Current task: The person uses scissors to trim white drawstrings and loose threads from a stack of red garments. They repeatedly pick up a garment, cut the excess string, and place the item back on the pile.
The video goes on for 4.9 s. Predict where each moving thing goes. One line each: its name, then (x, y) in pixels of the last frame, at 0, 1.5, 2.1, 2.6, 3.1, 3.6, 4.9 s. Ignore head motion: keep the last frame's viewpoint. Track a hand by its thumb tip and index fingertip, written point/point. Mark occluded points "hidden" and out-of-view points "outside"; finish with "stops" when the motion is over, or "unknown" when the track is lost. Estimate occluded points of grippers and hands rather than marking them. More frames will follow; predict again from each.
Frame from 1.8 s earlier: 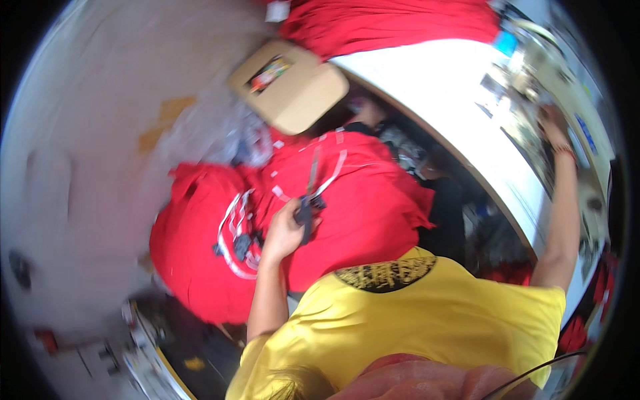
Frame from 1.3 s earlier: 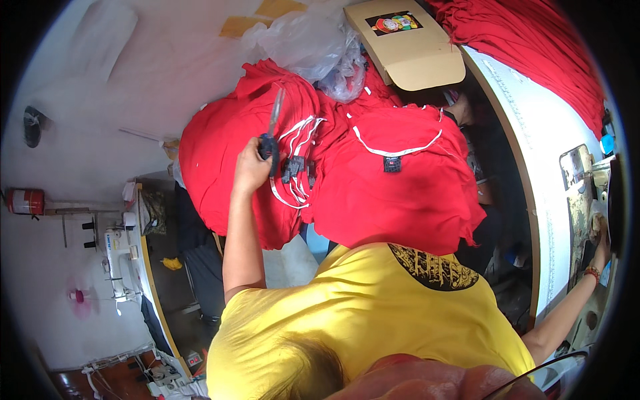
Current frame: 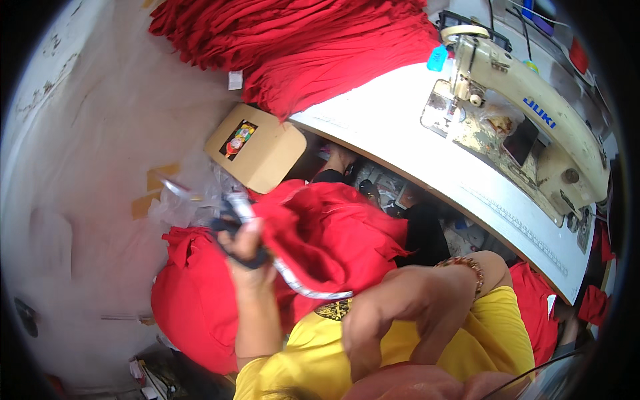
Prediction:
black-handled scissors: (220, 215) (380, 103) stops
red shirt with white neck tape: (305, 250) (284, 276) (206, 252) (300, 271) (310, 267) (306, 272) (308, 257)
left hand: (253, 223)/(245, 210) (304, 218)/(309, 212) (64, 224)/(64, 201) (255, 223)/(248, 221) (312, 257)/(302, 248) (302, 235)/(300, 231) (311, 275)/(310, 271)
right hand: (408, 380)/(379, 368) (323, 263)/(330, 233) (150, 200)/(159, 199) (310, 225)/(310, 218) (325, 223)/(321, 220) (318, 235)/(312, 225) (344, 231)/(344, 225)

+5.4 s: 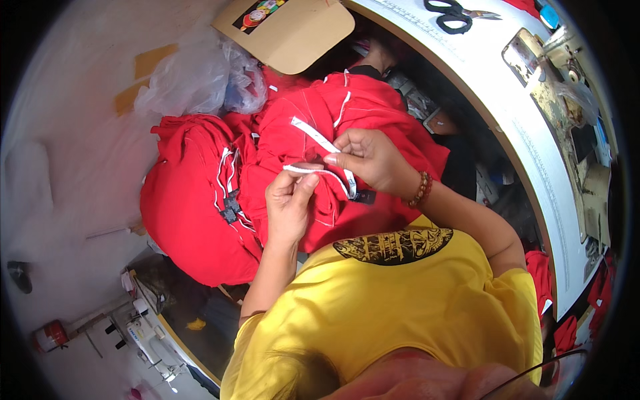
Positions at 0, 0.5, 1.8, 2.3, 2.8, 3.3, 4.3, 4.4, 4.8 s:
red shirt with white neck tape: (320, 170) (310, 175) (344, 179) (356, 183) (356, 181) (357, 175) (366, 172) stops
left hand: (316, 178)/(316, 170) (318, 187)/(305, 174) (311, 151)/(305, 143) (359, 139)/(353, 136) (351, 136)/(347, 126) (341, 132)/(350, 109) (359, 114)/(348, 108) (360, 110)/(347, 98) (376, 109)/(361, 88)
right hand: (332, 159)/(331, 158) (335, 178)/(326, 171) (402, 165)/(404, 131) (348, 154)/(332, 103) (366, 141)/(361, 129) (391, 133)/(383, 124) (381, 136)/(372, 128) (382, 134)/(373, 127) (384, 120)/(382, 106)

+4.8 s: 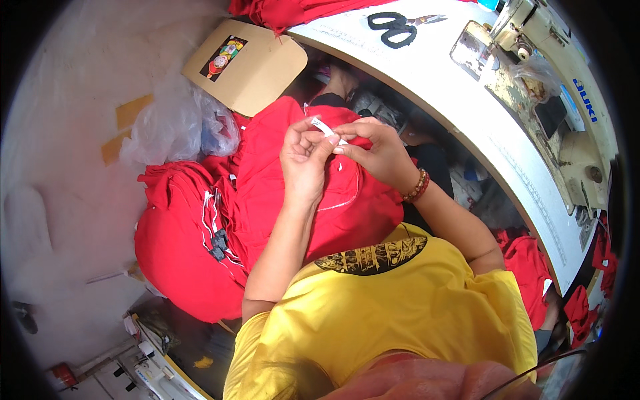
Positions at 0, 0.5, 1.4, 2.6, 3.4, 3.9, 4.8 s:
black-handled scissors: (406, 25) (406, 25) (278, 185) (269, 201) hidden (77, 348) (197, 205)
red shirt with white neck tape: (335, 195) (331, 189) (318, 200) (305, 205) (199, 116) (241, 248) (251, 134)
red shirt with white neck tape: (187, 245) (187, 245) (187, 245) (187, 245) (187, 245) (187, 245) (171, 246)
left hand: (333, 137)/(318, 119) (362, 67)/(353, 54) (260, 220)/(257, 196) (311, 211)/(284, 198) unknown
right hand: (342, 146)/(338, 133) (357, 137)/(350, 138) (336, 147)/(327, 145) (297, 173)/(286, 156) unknown

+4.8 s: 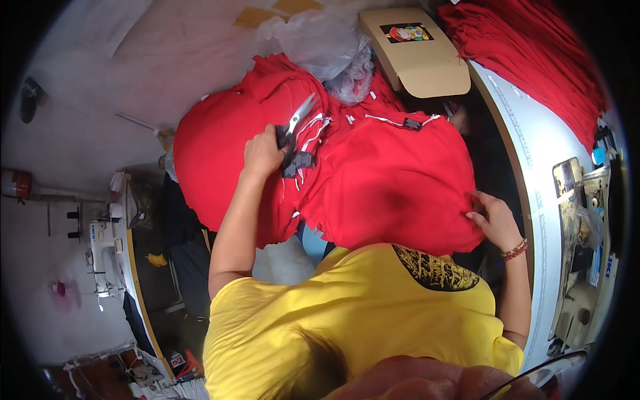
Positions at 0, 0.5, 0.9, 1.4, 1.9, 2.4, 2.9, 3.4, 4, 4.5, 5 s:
black-handled scissors: (291, 129) (189, 115) (126, 59) (395, 122) (411, 102) (400, 167) (414, 157) (411, 173) (406, 141) (409, 148) (417, 162)
red shirt with white neck tape: (230, 145) (229, 140) (316, 80) (388, 177) (404, 175) (397, 194) (392, 198) (400, 191) (395, 196) (396, 198) (402, 192)
left hand: (284, 144)/(272, 134) (218, 119)/(211, 117) (187, 21)/(178, 14) (399, 141)/(401, 118) (395, 117)/(395, 102) (407, 193)/(403, 183) (408, 177)/(403, 164) (423, 197)/(414, 184) (427, 175)/(421, 160) (428, 183)/(422, 165) (430, 188)/(426, 169)
right hand: (469, 218)/(472, 197) (321, 174)/(313, 143) (392, 56)/(374, 32) (448, 200)/(455, 186) (469, 160)/(470, 154) (448, 196)/(452, 186) (437, 199)/(440, 190) (435, 178)/(438, 174) (435, 186)/(444, 175) (437, 185)/(442, 176) (459, 156)/(461, 154)

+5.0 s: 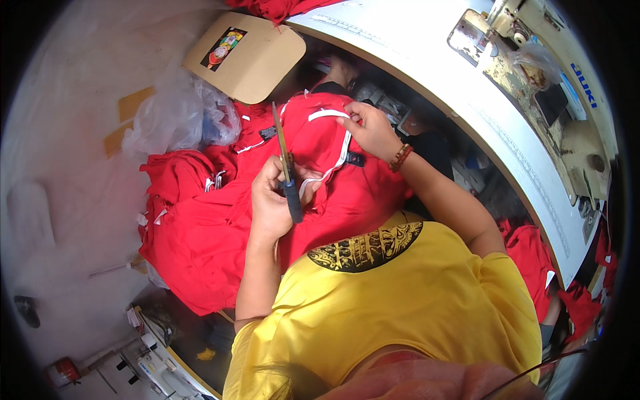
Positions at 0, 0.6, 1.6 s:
black-handled scissors: (287, 172) (279, 143) (398, 11)
red shirt with white neck tape: (318, 190) (315, 181) (362, 140)
left hand: (318, 184)/(300, 171) (293, 163)/(278, 153) (381, 30)/(375, 17)
right hand: (341, 120)/(345, 113) (373, 153)/(361, 139) (530, 99)/(549, 101)

